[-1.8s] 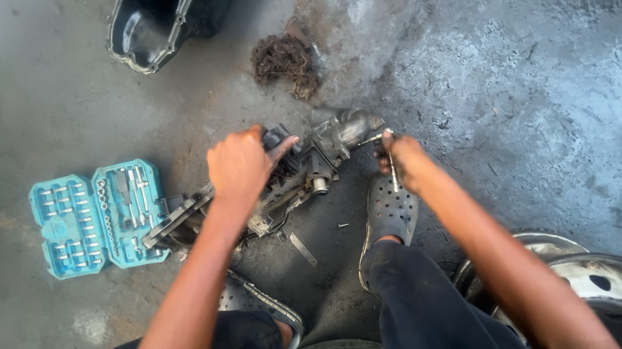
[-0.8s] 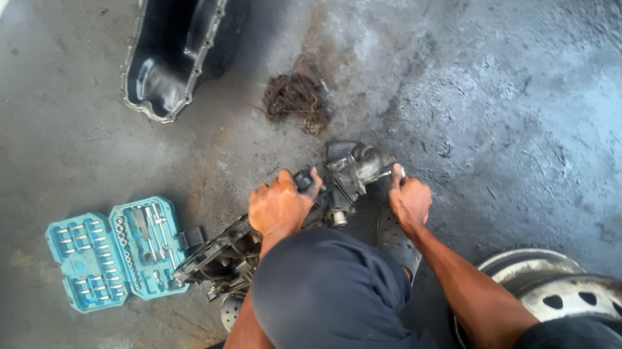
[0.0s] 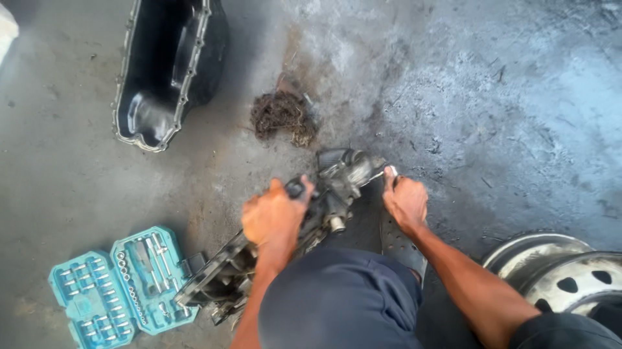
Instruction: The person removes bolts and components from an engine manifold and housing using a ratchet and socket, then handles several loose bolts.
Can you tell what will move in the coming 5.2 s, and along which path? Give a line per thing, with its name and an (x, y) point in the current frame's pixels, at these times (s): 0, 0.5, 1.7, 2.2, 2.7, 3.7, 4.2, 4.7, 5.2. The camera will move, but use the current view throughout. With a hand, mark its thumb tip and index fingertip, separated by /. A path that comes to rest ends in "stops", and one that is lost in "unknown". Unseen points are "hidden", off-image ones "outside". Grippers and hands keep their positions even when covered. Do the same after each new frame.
grimy metal engine intake manifold: (303, 225) (314, 208) (283, 207) (282, 205) (278, 201) (265, 212) stops
chrome ratchet wrench with socket: (393, 179) (404, 166) (390, 160) (389, 160) (388, 161) (378, 160) stops
left hand: (310, 172)/(285, 188) (312, 165)/(284, 178) (267, 158)/(242, 166) (271, 157)/(246, 168) (271, 155)/(246, 164) (271, 152)/(250, 175) (272, 145)/(251, 162) stops
right hand: (391, 162)/(400, 180) (395, 160)/(403, 178) (381, 157)/(392, 151) (382, 156)/(394, 154) (383, 153)/(395, 153) (378, 147)/(384, 171) (377, 154)/(388, 175) stops

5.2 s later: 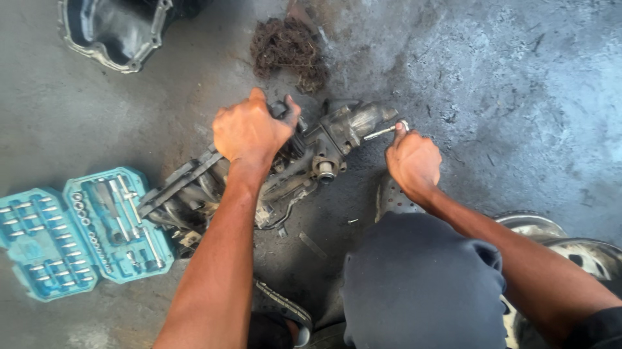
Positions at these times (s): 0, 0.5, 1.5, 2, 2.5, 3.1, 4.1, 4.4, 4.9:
grimy metal engine intake manifold: (277, 176) (278, 173) (266, 126) (276, 157) (264, 155) (254, 150) stops
chrome ratchet wrench with socket: (402, 134) (402, 134) (373, 150) (432, 151) (443, 172) (409, 177) stops
dark brown dirty rag: (289, 51) (289, 51) (289, 51) (289, 51) (289, 51) (304, 9) (454, 107) (431, 90) (442, 158)
left hand: (288, 96)/(262, 114) (286, 99)/(256, 110) (265, 69)/(237, 82) (257, 87)/(227, 92) (260, 62)/(232, 60) (300, 8)/outside (485, 111)/(469, 102) (448, 38)/(447, 59) (381, 124)/(358, 102)
right hand: (397, 126)/(403, 149) (398, 125)/(403, 146) (370, 176)/(365, 165) (420, 158)/(421, 159) (442, 169)/(428, 175) (427, 150)/(422, 140) (509, 87)/(445, 72) (537, 124)/(444, 135) (432, 148)/(427, 142)

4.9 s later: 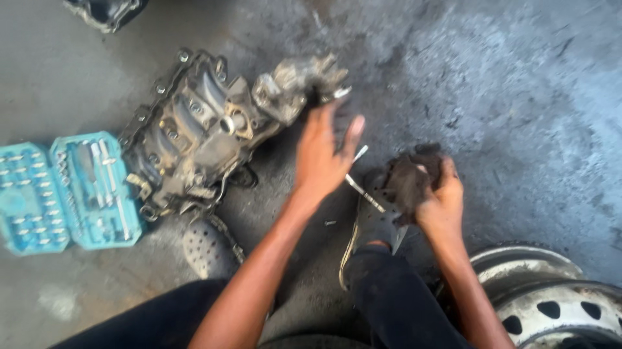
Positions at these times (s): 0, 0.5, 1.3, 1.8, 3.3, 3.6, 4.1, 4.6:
grimy metal engine intake manifold: (216, 134) (216, 134) (216, 134) (216, 134) (71, 285) (92, 249) (35, 237) (191, 183)
chrome ratchet wrench with socket: (362, 190) (323, 201) (340, 198) (413, 189) (194, 246) (193, 193) (138, 113) (251, 63)
dark brown dirty rag: (413, 179) (375, 204) (397, 179) stops
left hand: (358, 137)/(342, 113) (330, 198)/(337, 169) (349, 208)/(346, 207) (357, 83)/(312, 32) (150, 116)/outside (160, 70)/outside (107, 38)/outside outside
right hand: (406, 168)/(408, 163) (364, 221)/(363, 200) (401, 196)/(407, 194) (419, 164)/(416, 164) (242, 155)/(260, 102) (241, 114)/(250, 67) (211, 62)/(289, 63) outside/(354, 28)

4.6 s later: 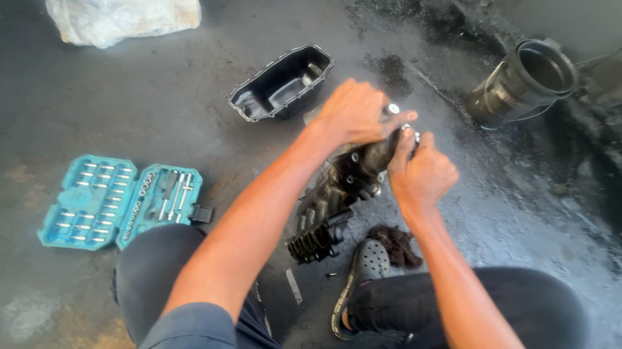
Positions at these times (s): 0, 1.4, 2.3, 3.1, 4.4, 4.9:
grimy metal engine intake manifold: (352, 174) (342, 190) (334, 197) (336, 196) (325, 194) (325, 194)
chrome ratchet wrench with socket: (414, 141) (413, 150) (383, 155) (376, 148) (381, 125) (408, 123)
left hand: (414, 116)/(375, 113) (378, 132)/(353, 137) (364, 117)/(341, 128) (347, 159)/(368, 139) (345, 153)/(338, 142) (348, 157)/(340, 142)
right hand: (406, 130)/(415, 151) (400, 153)/(413, 159) (388, 156)/(377, 154) (377, 150)/(366, 136) (378, 143)/(383, 105) (400, 131)/(403, 107)

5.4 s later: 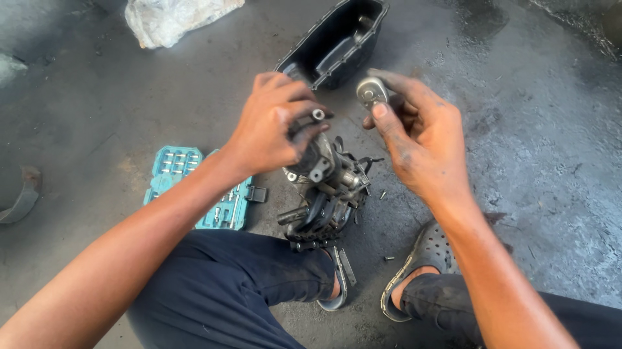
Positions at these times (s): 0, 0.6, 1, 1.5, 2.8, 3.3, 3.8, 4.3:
grimy metal engine intake manifold: (323, 179) (325, 180) (328, 177) (328, 173) (334, 152) (333, 154) (331, 161) (327, 165)
chrome ratchet wrench with socket: (375, 97) (368, 123) (355, 118) (403, 102) (423, 133) (419, 130) (404, 136) (405, 137)
left hand: (323, 130)/(324, 114) (346, 140)/(345, 121) (336, 132)/(340, 113) (350, 130)/(344, 109) (379, 146)/(382, 105) (379, 144)/(385, 109) (381, 145)/(383, 118) (378, 149)/(381, 124)
right hand: (371, 109)/(371, 72) (356, 135)/(360, 100) (362, 126)/(358, 88) (387, 116)/(394, 84) (405, 126)/(410, 104) (420, 120)/(407, 116) (407, 118)/(398, 147) (407, 125)/(395, 154)

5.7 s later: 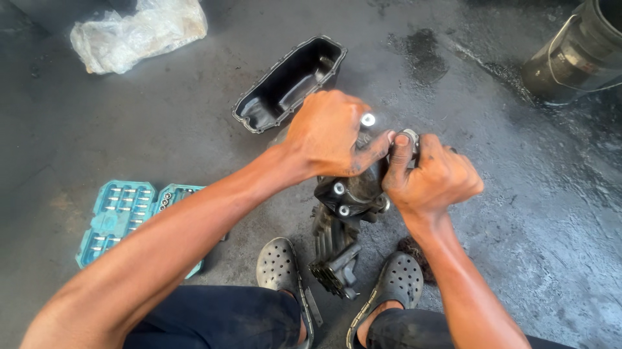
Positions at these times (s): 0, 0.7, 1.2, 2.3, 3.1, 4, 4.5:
grimy metal engine intake manifold: (348, 192) (359, 188) (352, 185) (296, 198) (295, 203) (325, 245) (353, 296)
chrome ratchet wrench with socket: (409, 145) (411, 141) (409, 149) (320, 154) (304, 150) (378, 259) (421, 329)
left hand: (383, 139)/(347, 134) (388, 184)/(307, 120) (386, 223)/(316, 184) (342, 254)/(285, 214) (342, 255)/(285, 215) (344, 324)/(316, 275) outside/(349, 328)
right hand: (398, 132)/(414, 158) (402, 135)/(411, 118) (380, 148)/(410, 154) (288, 175)/(320, 137) (291, 187)/(320, 138) (382, 266)/(377, 253) (426, 331)/(421, 309)

